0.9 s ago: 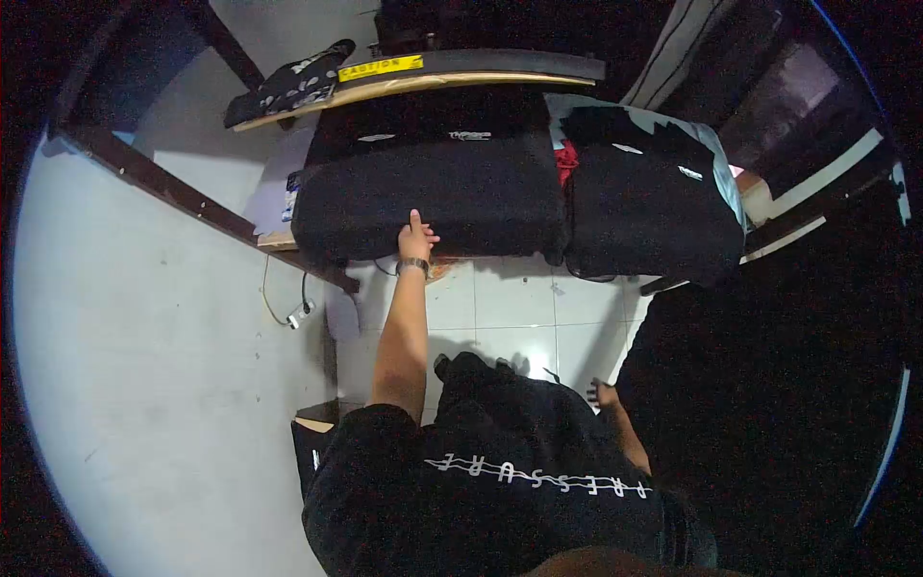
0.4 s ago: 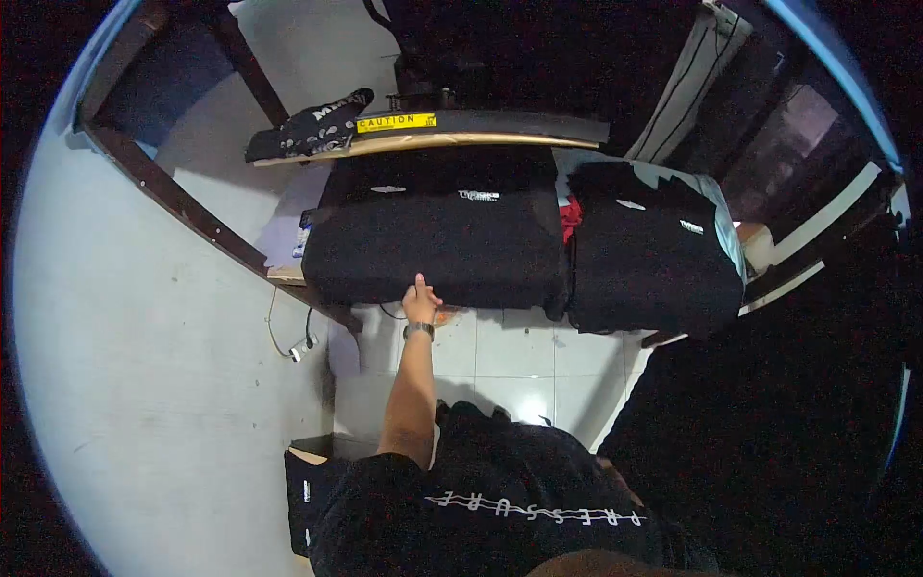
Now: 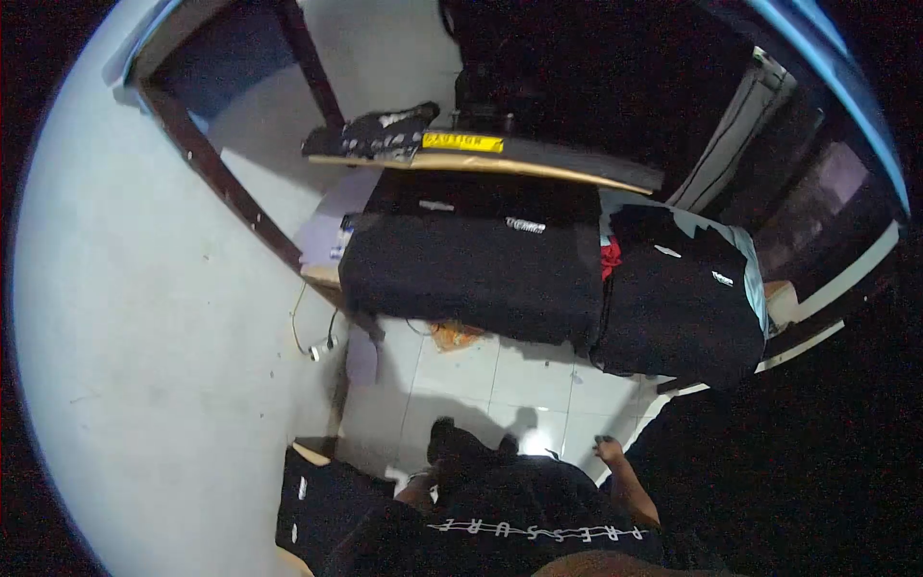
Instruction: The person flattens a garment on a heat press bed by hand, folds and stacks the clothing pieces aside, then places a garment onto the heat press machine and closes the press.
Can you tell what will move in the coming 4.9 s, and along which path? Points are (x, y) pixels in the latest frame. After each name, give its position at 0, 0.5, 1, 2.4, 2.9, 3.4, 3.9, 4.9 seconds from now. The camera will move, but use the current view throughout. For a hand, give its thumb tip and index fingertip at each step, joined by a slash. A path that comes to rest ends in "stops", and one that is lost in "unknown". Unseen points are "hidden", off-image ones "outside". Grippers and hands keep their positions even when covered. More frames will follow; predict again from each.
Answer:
black cloth with white print: (378, 134) (378, 134) (378, 134) (401, 139) (400, 145) (396, 146) (411, 147) (406, 151)
left hand: (448, 473)/(444, 457) (426, 426)/(425, 425) (53, 326)/(46, 250) (390, 130)/(381, 129) (392, 119)/(395, 133) (398, 119)/(398, 128) (398, 122)/(402, 124) (399, 129)/(396, 121)
right hand: (594, 436)/(593, 438) (507, 373)/(507, 371) (539, 293)/(535, 288) outside outside outside outside outside

